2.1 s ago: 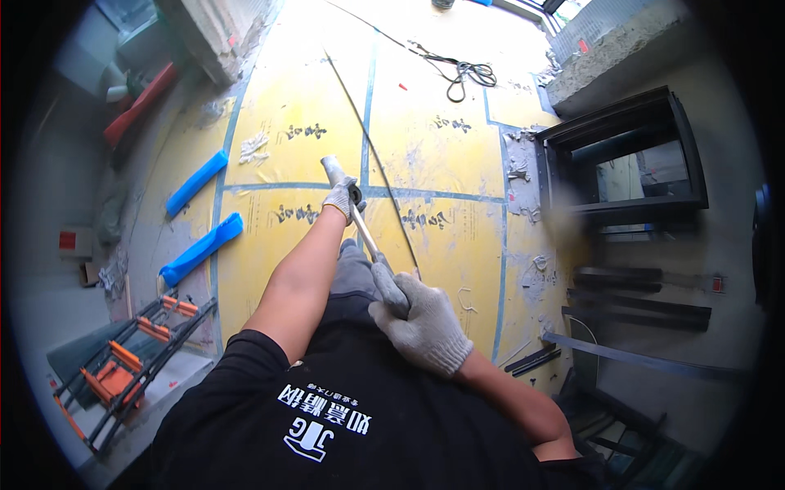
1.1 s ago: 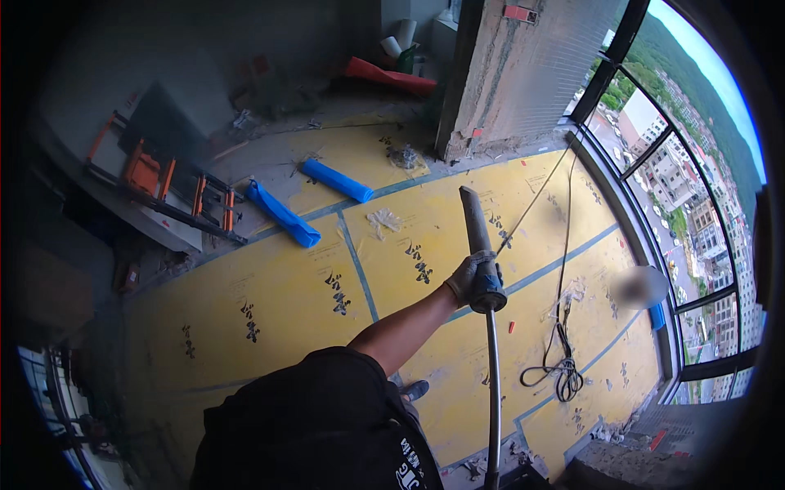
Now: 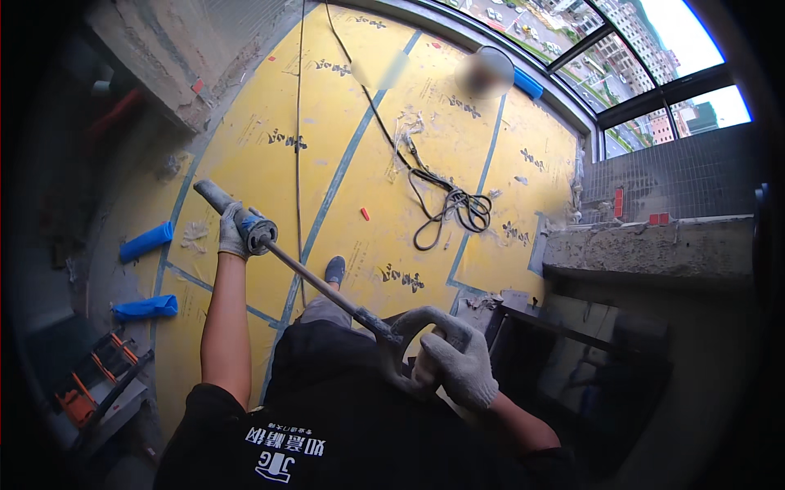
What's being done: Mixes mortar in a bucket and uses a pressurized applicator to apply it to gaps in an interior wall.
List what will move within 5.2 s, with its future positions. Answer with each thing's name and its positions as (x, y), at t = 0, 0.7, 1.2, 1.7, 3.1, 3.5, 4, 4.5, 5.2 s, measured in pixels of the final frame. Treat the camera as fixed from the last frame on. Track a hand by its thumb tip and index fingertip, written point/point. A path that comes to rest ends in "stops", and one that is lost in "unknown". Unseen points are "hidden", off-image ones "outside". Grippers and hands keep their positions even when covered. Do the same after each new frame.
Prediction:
grey mortar applicator gun with plunger: (251, 228) (565, 117) (590, 142) (606, 195) (561, 207) (565, 206) (563, 206) (559, 206) (626, 186)
left hand: (238, 197)/(252, 204) (530, 114)/(526, 125) (588, 129)/(585, 137) (615, 200)/(605, 200) (603, 203)/(607, 209) (604, 207)/(604, 205) (604, 203)/(604, 210) (604, 193)/(608, 198) (626, 185)/(628, 189)
right hand: (424, 336)/(413, 335) (650, 266)/(658, 262) (616, 275)/(614, 283) (590, 190)/(596, 199) (558, 199)/(558, 207) (561, 199)/(562, 207) (561, 199)/(561, 207) (556, 198)/(555, 206) (625, 184)/(624, 188)

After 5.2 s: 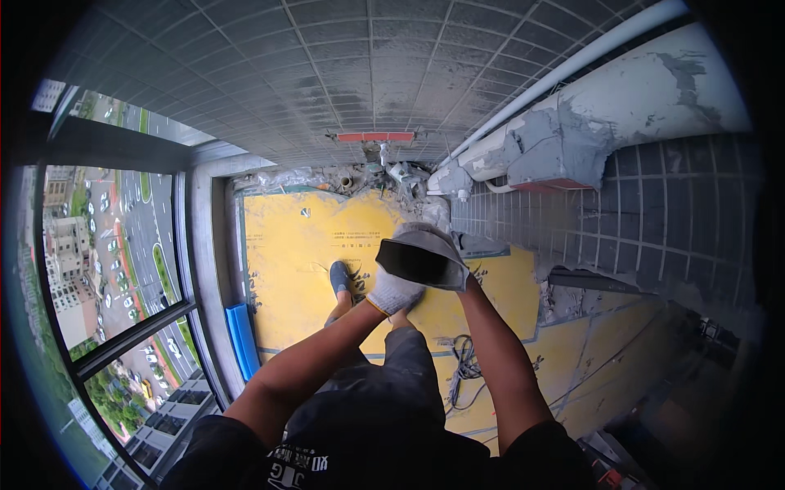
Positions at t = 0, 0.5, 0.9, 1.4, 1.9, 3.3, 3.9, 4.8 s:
grey mortar applicator gun with plunger: (423, 251) (434, 303) (425, 317) (414, 327) (305, 271) outside outside (277, 393)
left hand: (436, 273)/(430, 246) (446, 308)/(444, 272) (434, 320)/(433, 290) (415, 317)/(416, 290) (358, 295)/(342, 275) unknown
right hand: (416, 255)/(413, 232) (413, 282)/(408, 252) (409, 277)/(403, 253) (463, 325)/(481, 297) (465, 369)/(475, 353) (489, 294)/(462, 312) (444, 296)/(425, 329) (398, 285)/(376, 312)

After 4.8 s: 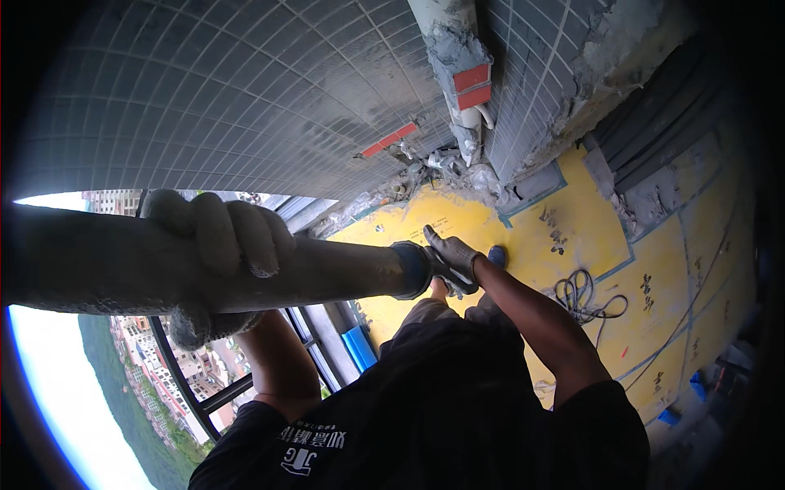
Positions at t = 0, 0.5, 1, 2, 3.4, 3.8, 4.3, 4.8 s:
grey mortar applicator gun with plunger: (307, 269) (309, 279) (313, 287) (331, 320) (461, 234) (465, 227) (470, 217) (415, 185)
left hand: (215, 340)/(180, 184) (300, 300)/(263, 214) (332, 295)/(290, 211) (135, 371)/(125, 265) (437, 209)/(442, 208) (437, 204)/(444, 206) (437, 191)/(444, 193) (421, 179)/(434, 185)
right hand: (428, 226)/(427, 258) (433, 222)/(441, 243) (454, 228)/(459, 240) (520, 231)/(517, 252) (525, 269)/(526, 274) (493, 252)/(492, 252) (495, 247)/(498, 246) (528, 190)/(523, 194)

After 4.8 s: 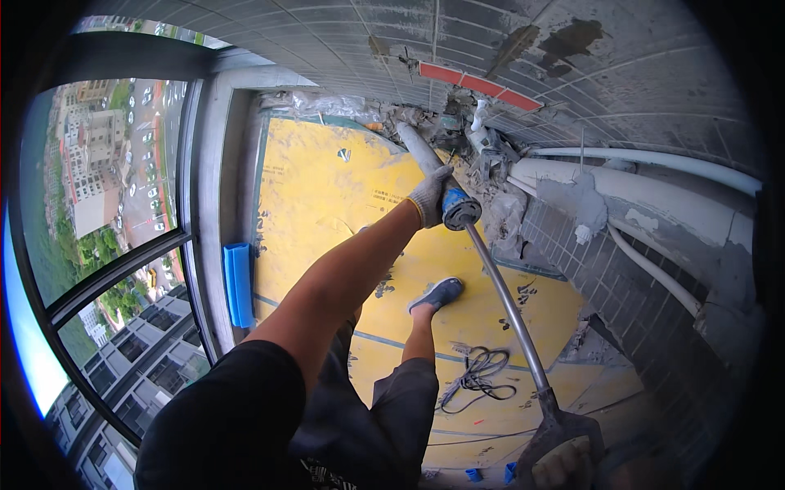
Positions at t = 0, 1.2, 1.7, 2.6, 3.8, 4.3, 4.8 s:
grey mortar applicator gun with plunger: (451, 198) (282, 322) (287, 469) (263, 430) (264, 441) (269, 390) (193, 230)
left hand: (448, 165)/(454, 182) (343, 278)/(351, 295) (288, 437)/(301, 436) (258, 405)/(268, 397) (274, 414)/(278, 414) (292, 373)/(297, 373) (252, 204)/(255, 210)
right hand: (592, 449)/(587, 457) outside/(379, 474) outside (259, 460)/(261, 453) outside outside outside

